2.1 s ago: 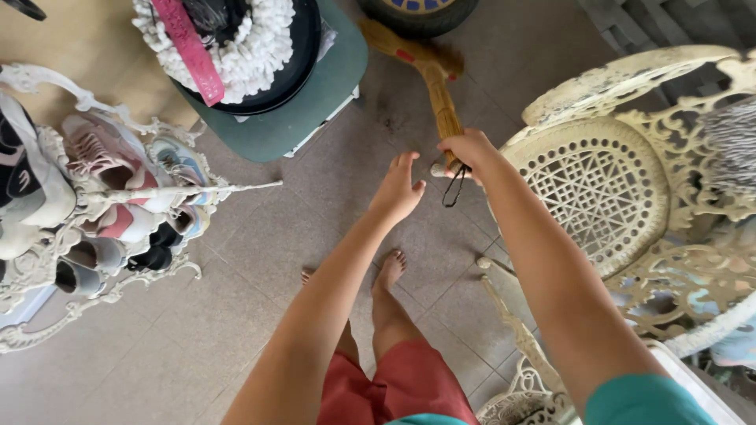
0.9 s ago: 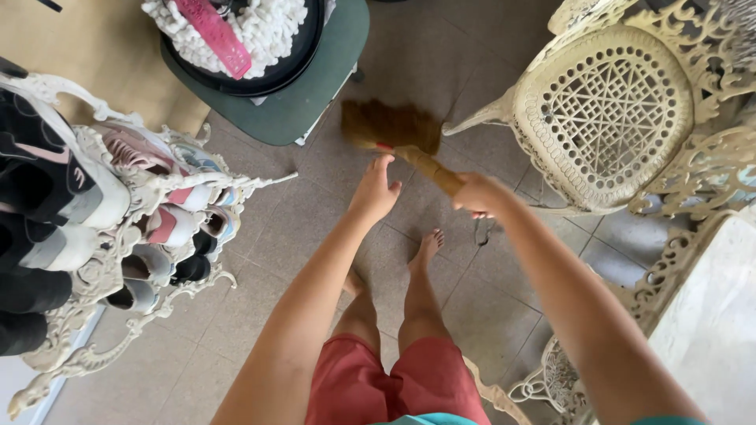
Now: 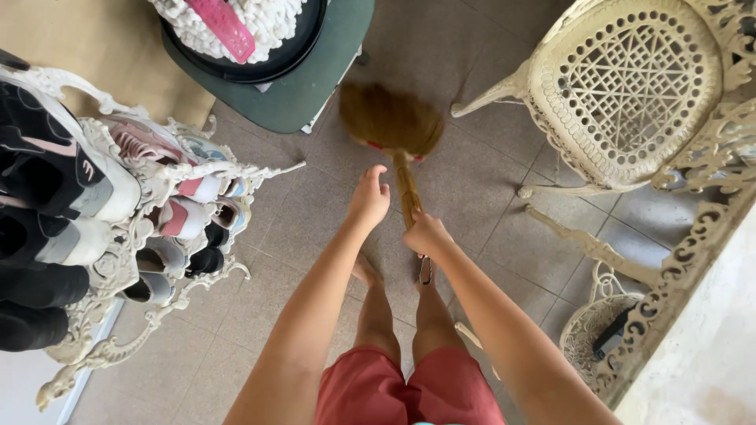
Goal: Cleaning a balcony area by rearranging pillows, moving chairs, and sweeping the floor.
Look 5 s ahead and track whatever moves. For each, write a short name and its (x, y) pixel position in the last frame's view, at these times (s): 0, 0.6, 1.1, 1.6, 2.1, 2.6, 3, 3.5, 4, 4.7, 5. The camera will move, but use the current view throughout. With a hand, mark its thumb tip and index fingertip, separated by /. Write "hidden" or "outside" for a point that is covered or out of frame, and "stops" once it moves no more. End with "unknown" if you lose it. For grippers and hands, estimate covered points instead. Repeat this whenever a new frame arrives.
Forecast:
straw broom: (397, 148) (387, 109) (386, 184) (388, 201) (370, 230) (275, 357) (289, 287) (262, 298) (262, 308) (259, 305) (226, 372)
left hand: (386, 186)/(382, 168) (379, 189)/(380, 175) (371, 217)/(373, 202) (373, 245)/(378, 226) (312, 307)/(317, 288) (274, 334)/(279, 319) (290, 347)/(296, 327) (261, 378)/(263, 351) (343, 315)/(332, 295) (317, 342)/(312, 323) (275, 410)/(268, 391)
right hand: (411, 235)/(415, 210) (426, 184)/(431, 157) (425, 258)/(419, 241) (441, 265)/(444, 236) (372, 302)/(388, 278) (319, 422)/(331, 386) (318, 369)/(335, 333) (292, 386)/(291, 355) (323, 357)/(328, 341) (298, 347)/(299, 339) (254, 414)/(258, 404)

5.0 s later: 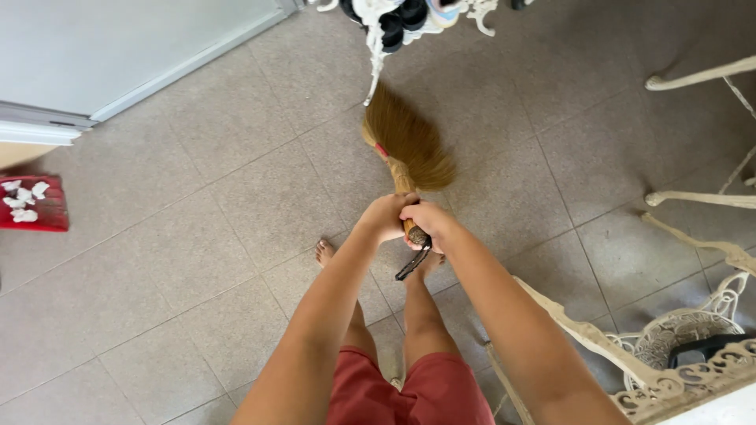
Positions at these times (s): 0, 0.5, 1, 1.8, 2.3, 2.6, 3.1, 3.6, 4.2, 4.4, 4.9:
straw broom: (402, 159) (293, 150) (202, 54) (205, 99) (62, 148) outside (122, 122) (251, 115) (359, 107) (393, 120) (467, 156)
left hand: (415, 226)/(419, 206) (345, 210)/(359, 171) (216, 173)/(221, 135) (252, 144)/(247, 124) (153, 170)/(169, 181) (75, 186)/(90, 193) (157, 170)/(172, 166) (256, 164)/(268, 163) (354, 153)/(356, 148) (402, 176)/(400, 185) (458, 201)/(458, 204)
right hand: (402, 213)/(403, 210) (356, 197)/(358, 192) (266, 138)/(266, 107) (255, 169)/(282, 151) (49, 195)/(68, 200) (31, 195)/(36, 202) (172, 160)/(172, 164) (243, 174)/(245, 177) (365, 162)/(362, 162) (404, 185)/(400, 186) (469, 205)/(464, 204)

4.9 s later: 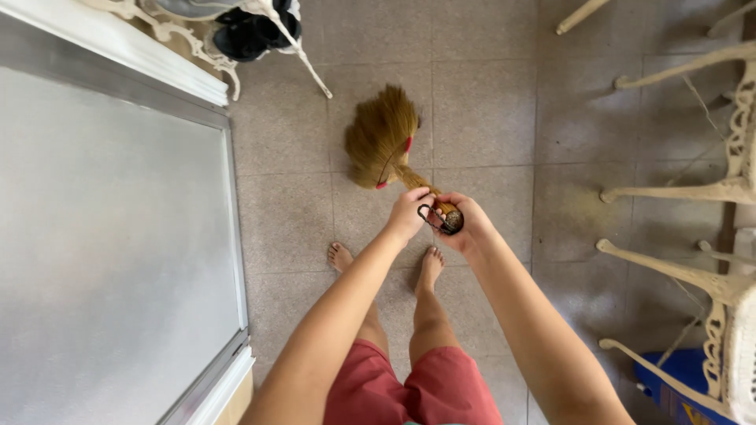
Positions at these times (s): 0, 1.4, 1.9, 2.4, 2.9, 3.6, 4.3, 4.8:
straw broom: (396, 159) (459, 106) (538, 197) (521, 253) (502, 250) (491, 23) outside outside
left hand: (432, 198)/(435, 195) (457, 185)/(476, 140) (501, 274)/(544, 240) (519, 323)/(559, 293) (567, 305)/(596, 284) outside outside unknown
right hand: (442, 195)/(438, 198) (486, 193)/(486, 163) (534, 283)/(530, 263) (542, 355)/(537, 337) (597, 316)/(568, 309) (584, 72)/(577, 6) outside outside

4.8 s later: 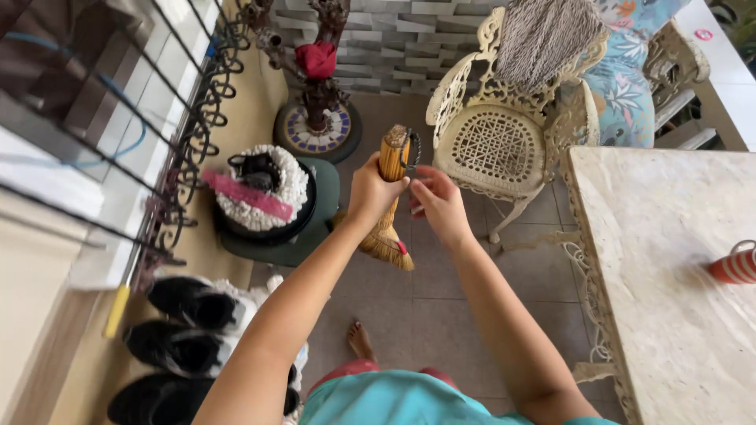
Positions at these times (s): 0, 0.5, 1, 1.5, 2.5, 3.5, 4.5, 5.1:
straw broom: (385, 213) (395, 87) (406, 5) outside outside (400, 22) (432, 11) outside
left hand: (406, 180)/(393, 167) (413, 57)/(408, 45) outside outside outside outside (409, 11)/(413, 13) (408, 13)/(409, 16)
right hand: (413, 184)/(415, 169) (402, 57)/(412, 45) outside/(427, 2) outside outside (396, 30)/(391, 35) (424, 20)/(423, 25) outside/(418, 1)

